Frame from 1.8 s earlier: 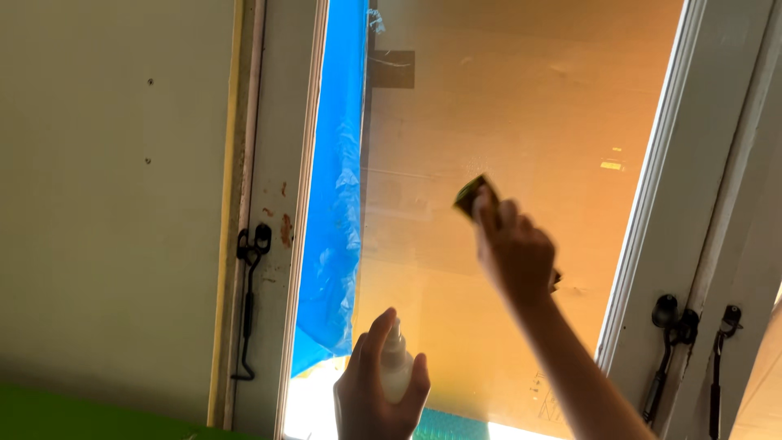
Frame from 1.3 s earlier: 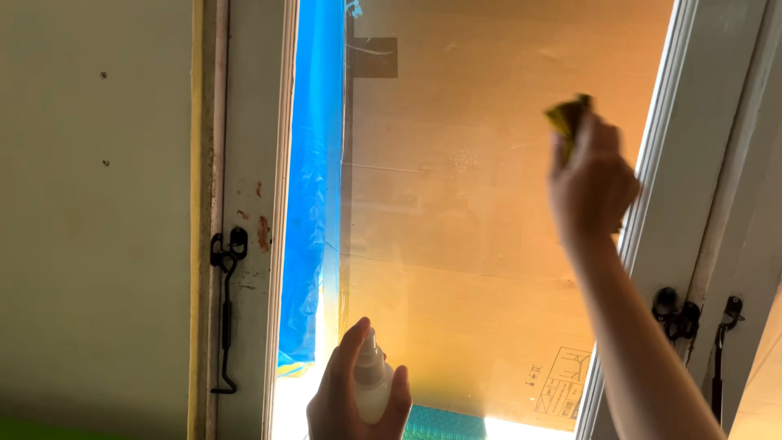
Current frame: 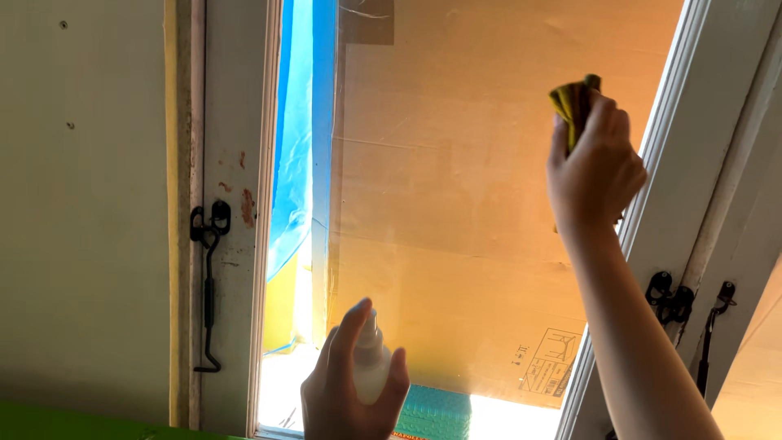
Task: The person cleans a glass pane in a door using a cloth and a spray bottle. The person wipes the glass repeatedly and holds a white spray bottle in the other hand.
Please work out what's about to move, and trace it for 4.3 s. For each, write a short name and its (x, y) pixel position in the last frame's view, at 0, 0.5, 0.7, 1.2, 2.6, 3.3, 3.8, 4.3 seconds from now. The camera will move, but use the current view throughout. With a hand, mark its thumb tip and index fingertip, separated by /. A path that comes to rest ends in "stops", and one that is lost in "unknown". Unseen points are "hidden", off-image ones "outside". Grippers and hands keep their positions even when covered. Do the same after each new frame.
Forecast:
white spray bottle: (371, 376) (390, 168) (380, 152) (283, 232) (280, 229) (282, 211) (302, 214) (293, 215)
folded yellow cloth: (578, 128) (453, 132) (458, 143) (467, 113) (460, 90) (432, 220) (537, 104) (400, 105)
left hand: (399, 355)/(361, 303) (422, 118)/(366, 51) (427, 108)/(394, 26) (295, 178)/(291, 123) (261, 163)/(285, 117) (257, 135)/(278, 84) (290, 142)/(299, 94) (294, 146)/(293, 94)
right hand: (559, 116)/(592, 111) (427, 134)/(438, 107) (431, 149)/(436, 117) (444, 98)/(474, 87) (433, 75)/(467, 58) (419, 221)/(404, 200) (518, 90)/(551, 86) (361, 122)/(382, 89)

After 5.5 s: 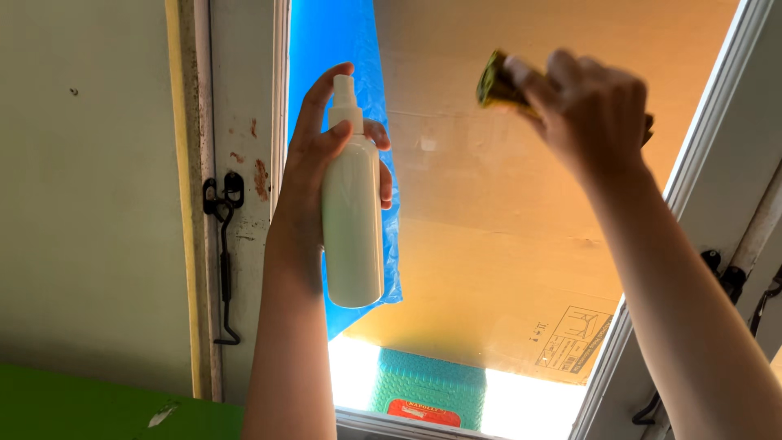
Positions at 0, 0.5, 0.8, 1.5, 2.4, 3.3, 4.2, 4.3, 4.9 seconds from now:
white spray bottle: (352, 205) (359, 204) (377, 206) (386, 202) (373, 200) (371, 199) (374, 199) (378, 198) (393, 205)
folded yellow cloth: (538, 95) (539, 95) (502, 216) (651, 112) (481, 140) (615, 108) (489, 167) (487, 219) (550, 177)
left hand: (347, 125)/(346, 63) (351, 125)/(349, 59) (379, 125)/(376, 58) (392, 122)/(392, 51) (360, 111)/(364, 39) (358, 111)/(359, 36) (350, 107)/(353, 37) (359, 112)/(358, 37) (386, 118)/(382, 42)
right hand: (507, 102)/(521, 74) (504, 104)/(533, 75) (481, 208)/(476, 186) (625, 109)/(663, 98) (432, 138)/(462, 136) (592, 111)/(627, 103) (452, 169)/(465, 170) (447, 218)/(439, 206) (534, 161)/(552, 180)

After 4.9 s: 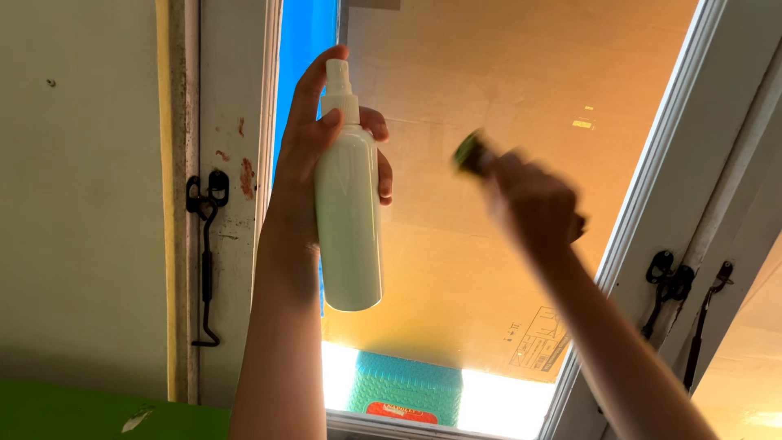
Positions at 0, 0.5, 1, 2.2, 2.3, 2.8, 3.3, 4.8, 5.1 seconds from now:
white spray bottle: (348, 200) (359, 207) (359, 201) (366, 203) (370, 202) (358, 198) (331, 202) (514, 181) (500, 159)
folded yellow cloth: (503, 177) (607, 83) (446, 135) (618, 184) (607, 189) (425, 175) (425, 173) (655, 168) (646, 187)
left hand: (336, 115)/(336, 45) (351, 125)/(355, 51) (354, 119)/(356, 51) (367, 121)/(367, 58) (374, 129)/(377, 59) (350, 122)/(347, 56) (321, 123)/(318, 51) (541, 151)/(554, 91) (533, 130)/(538, 65)
right hand: (489, 162)/(505, 180) (588, 60)/(620, 64) (408, 123)/(422, 113) (631, 163)/(654, 168) (611, 162)/(637, 163) (403, 166)/(415, 145) (407, 163)/(392, 141) (669, 133)/(699, 134) (659, 161)/(694, 155)

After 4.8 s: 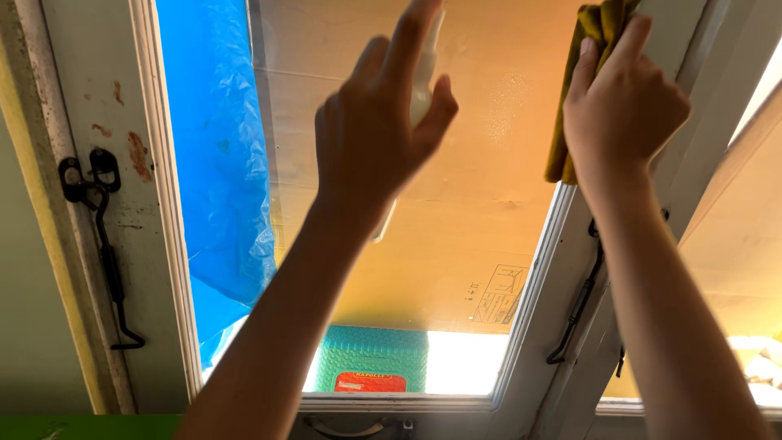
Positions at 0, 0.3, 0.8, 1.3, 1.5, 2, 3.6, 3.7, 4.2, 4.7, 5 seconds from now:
white spray bottle: (409, 122) (386, 97) (328, 110) (293, 112) (284, 117) (272, 116) (270, 133) (272, 132) (272, 120) (265, 129) (255, 126)
folded yellow cloth: (584, 86) (574, 109) (463, 92) (532, 110) (570, 125) (396, 123) (388, 91) (354, 140) (408, 87) (537, 91) (538, 146)
left hand: (439, 81)/outside (423, 54)/outside (352, 60)/outside (311, 53)/(276, 20) (311, 42)/(270, 25) (295, 48)/(251, 7) (280, 74)/(252, 63) (281, 73)/(253, 70) (285, 58)/(252, 52) (274, 64)/(257, 53) (263, 62)/(247, 46)
right hand: (595, 42)/(627, 39) (586, 77)/(621, 64) (453, 62)/(497, 45) (530, 75)/(561, 69) (576, 94)/(606, 97) (384, 127)/(399, 112) (376, 97)/(394, 77) (336, 144)/(342, 122) (400, 82)/(413, 55) (546, 55)/(566, 58) (539, 123)/(562, 125)

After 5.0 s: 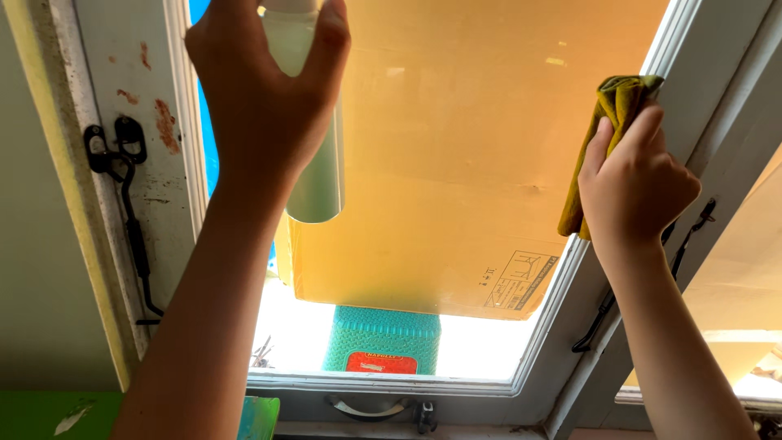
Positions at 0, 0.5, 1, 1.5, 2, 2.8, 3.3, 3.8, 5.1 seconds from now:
white spray bottle: (305, 100) (293, 94) (285, 88) (256, 74) (195, 68) (242, 59) (260, 55) (258, 52) (278, 61)
folded yellow cloth: (606, 144) (525, 109) (408, 145) (628, 63) (438, 2) (489, 187) (533, 78) outside (641, 26)
left hand: (324, 20)/outside (307, 4)/outside outside outside outside outside outside outside outside
right hand: (610, 118)/(639, 122) (519, 80)/(553, 75) (405, 150)/(414, 132) (638, 34)/(678, 27) outside (483, 177)/(466, 174) (537, 77)/(545, 60) outside outside

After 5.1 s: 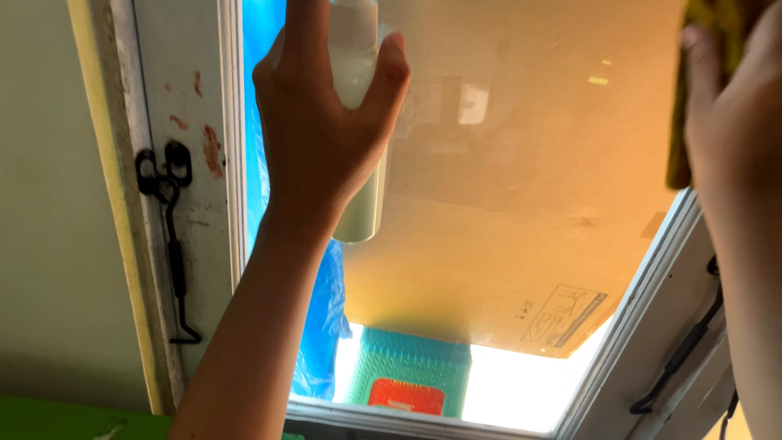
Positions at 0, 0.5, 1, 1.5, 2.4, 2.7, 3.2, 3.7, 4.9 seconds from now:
white spray bottle: (356, 120) (354, 122) (359, 123) (375, 103) (390, 122) (419, 121) (434, 127) (405, 119) (364, 116)
folded yellow cloth: (699, 79) (635, 82) (488, 152) (531, 219) (701, 133) (681, 201) (493, 113) (619, 188) (542, 100)
left hand: (390, 40)/outside (394, 38)/(354, 19) (401, 45)/outside (415, 28)/outside (427, 53)/outside (467, 50)/outside (476, 67)/outside (443, 55)/outside (375, 65)/(355, 26)
right hand: (687, 53)/(710, 51) (646, 31)/(672, 30) (488, 141)/(478, 124) (518, 215)/(509, 201) (720, 113)/(762, 105) (691, 174)/(724, 177) (468, 134)/(499, 115) (625, 162)/(652, 171) (558, 15)/(580, 39)

